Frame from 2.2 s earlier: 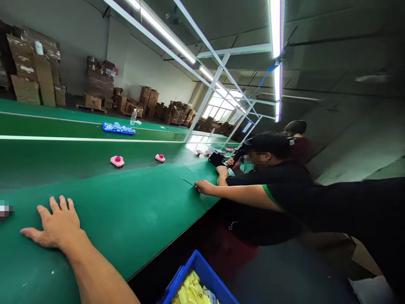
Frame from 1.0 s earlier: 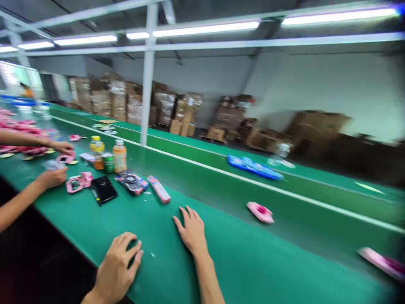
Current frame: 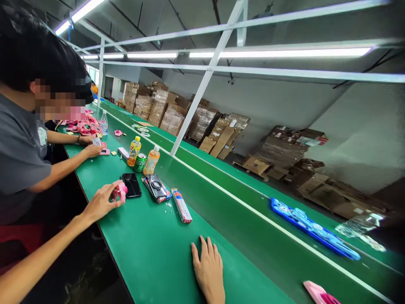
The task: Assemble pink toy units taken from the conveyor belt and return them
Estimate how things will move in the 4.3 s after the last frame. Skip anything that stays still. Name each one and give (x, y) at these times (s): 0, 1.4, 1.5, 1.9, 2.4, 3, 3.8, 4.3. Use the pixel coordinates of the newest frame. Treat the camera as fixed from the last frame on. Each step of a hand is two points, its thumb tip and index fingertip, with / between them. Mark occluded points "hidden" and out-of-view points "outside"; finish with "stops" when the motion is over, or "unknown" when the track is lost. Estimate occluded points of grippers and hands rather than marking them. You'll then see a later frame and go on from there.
pink toy camera: (119, 192) outside outside outside outside outside outside outside
small battery with black pad: hidden (156, 272) (157, 274) (159, 274) (170, 267) (178, 271) (173, 270) (167, 272)
left hand: (123, 199)/(122, 183) (153, 276)/(162, 270) (153, 273)/(161, 272) (154, 265)/(162, 277) (165, 259)/(160, 263) (162, 210)/(157, 210) (172, 269)/(175, 274) (172, 278)/(175, 285)
right hand: (190, 246)/(198, 240) (159, 283)/(157, 276) (160, 283)/(158, 281) (165, 283)/(162, 281) (172, 271)/(169, 272) (180, 272)/(178, 263) outside (174, 291)/(170, 273)

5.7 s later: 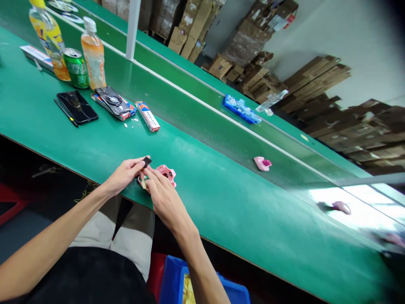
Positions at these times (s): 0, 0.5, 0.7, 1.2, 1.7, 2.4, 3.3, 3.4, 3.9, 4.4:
pink toy camera: (159, 177) (159, 177) (161, 184) (156, 186) (157, 182) (160, 182) (157, 179) (155, 172) (149, 145) (165, 160)
small battery with black pad: (146, 161) (151, 181) (153, 192) (155, 186) (152, 189) (154, 188) hidden hidden hidden hidden
left hand: (147, 165)/(151, 164) (154, 185)/(155, 180) (154, 195)/(160, 192) (152, 192)/(158, 180) (150, 180)/(151, 184) (147, 195)/(153, 190) (148, 174)/(152, 164) (143, 159)/(151, 155) (140, 133)/(156, 134) (150, 150)/(154, 145)
right hand: (156, 192)/(146, 191) (218, 302)/(225, 287) (177, 227)/(178, 212) (163, 193)/(154, 186) (159, 200)/(151, 190) (158, 205)/(152, 196) (162, 165)/(165, 172) (162, 160)/(160, 162) (162, 129)/(161, 135) (172, 165)/(164, 161)

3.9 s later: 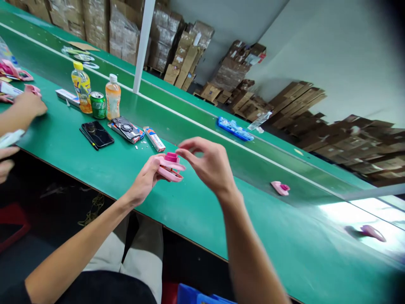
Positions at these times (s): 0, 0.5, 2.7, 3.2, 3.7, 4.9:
pink toy camera: (170, 167) (179, 178) hidden (212, 143) stops
pink toy camera: hidden hidden (82, 144) (135, 177) (166, 198) hidden
small battery with black pad: hidden hidden (51, 139) (105, 175) (145, 190) hidden
left hand: (160, 157)/(169, 157) (165, 169)/(165, 165) (86, 148)/(79, 138) (138, 188)/(133, 170) (144, 191)/(147, 182) unknown
right hand: (177, 155)/(175, 158) (183, 182)/(175, 178) unknown

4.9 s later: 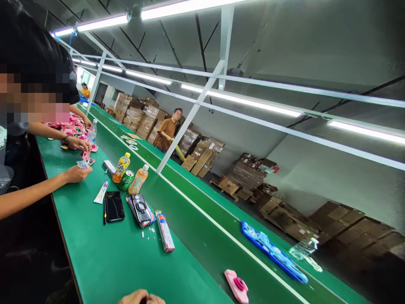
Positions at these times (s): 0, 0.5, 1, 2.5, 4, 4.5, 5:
pink toy camera: hidden outside outside outside outside outside (168, 300)
small battery with black pad: hidden (142, 299) outside outside outside outside hidden

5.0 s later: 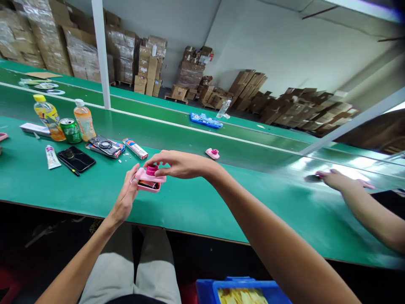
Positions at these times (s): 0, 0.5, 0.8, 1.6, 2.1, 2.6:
pink toy camera: (150, 178) (142, 172) (144, 173) (143, 188) (177, 143) (196, 149)
right hand: (155, 175)/(143, 171) (148, 166)/(147, 169) (150, 176)/(145, 175) (148, 191)/(150, 191) (178, 142)/(181, 142) (177, 144)/(192, 142)

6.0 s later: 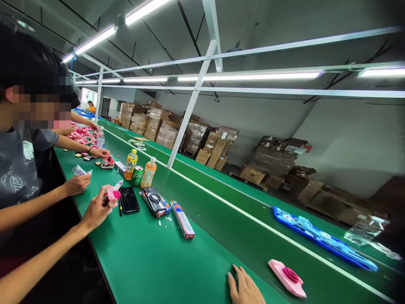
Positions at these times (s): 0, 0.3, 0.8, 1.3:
pink toy camera: (113, 195) (168, 276) outside outside
left hand: (118, 197)/(115, 189) (179, 287)/(171, 257) (160, 299)/(166, 285) (164, 297)/(164, 288)
right hand: (228, 275)/(228, 268) outside/(218, 299) outside outside/(167, 298)

